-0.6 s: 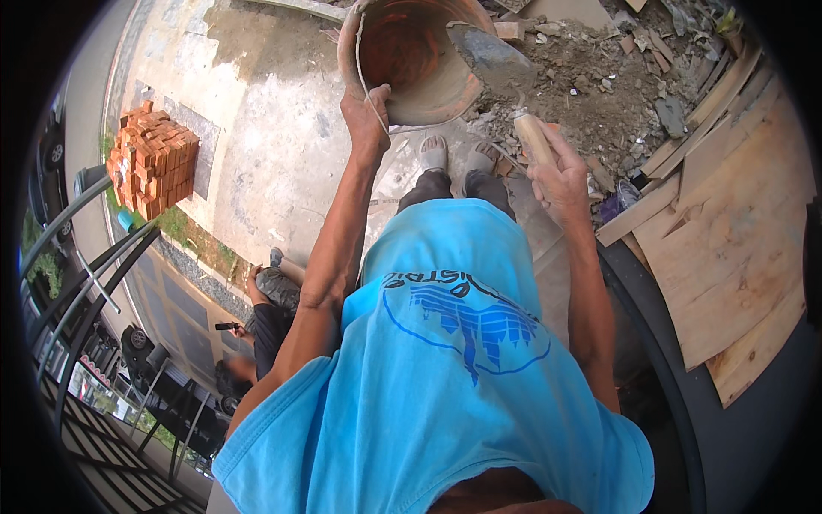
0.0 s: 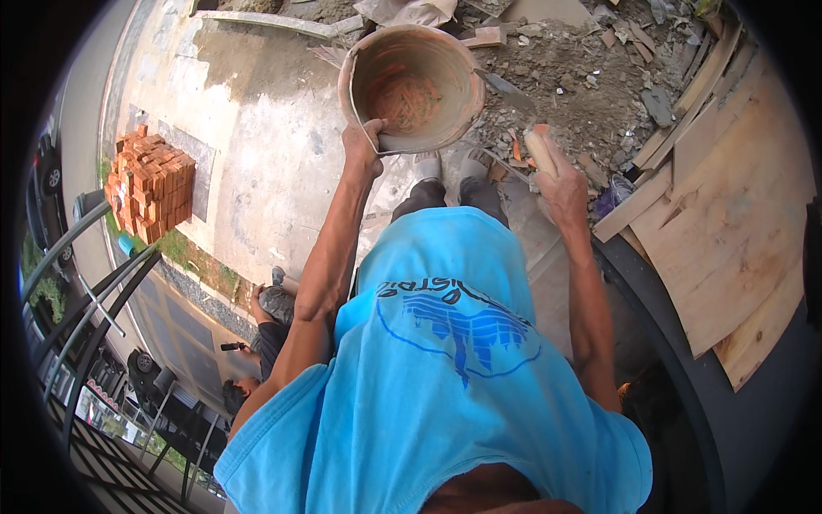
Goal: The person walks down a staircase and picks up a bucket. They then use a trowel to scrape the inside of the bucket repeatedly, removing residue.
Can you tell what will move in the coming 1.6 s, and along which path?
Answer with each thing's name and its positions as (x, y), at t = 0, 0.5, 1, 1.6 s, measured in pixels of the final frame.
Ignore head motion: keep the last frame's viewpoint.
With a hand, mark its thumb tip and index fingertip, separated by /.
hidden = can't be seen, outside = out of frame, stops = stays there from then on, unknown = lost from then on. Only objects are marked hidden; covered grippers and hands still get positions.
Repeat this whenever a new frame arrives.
orange plastic bucket with wire handle: (411, 89) (406, 100) (415, 108) (429, 115)
metal trowel with wooden handle: (524, 116) (536, 114) (455, 117) (446, 131)
left hand: (382, 120)/(381, 120) (368, 128)/(361, 111) (372, 131)/(355, 87) (385, 131)/(378, 87)
right hand: (546, 175)/(551, 136) (548, 171)/(549, 130) (477, 154)/(466, 121) (476, 150)/(465, 126)

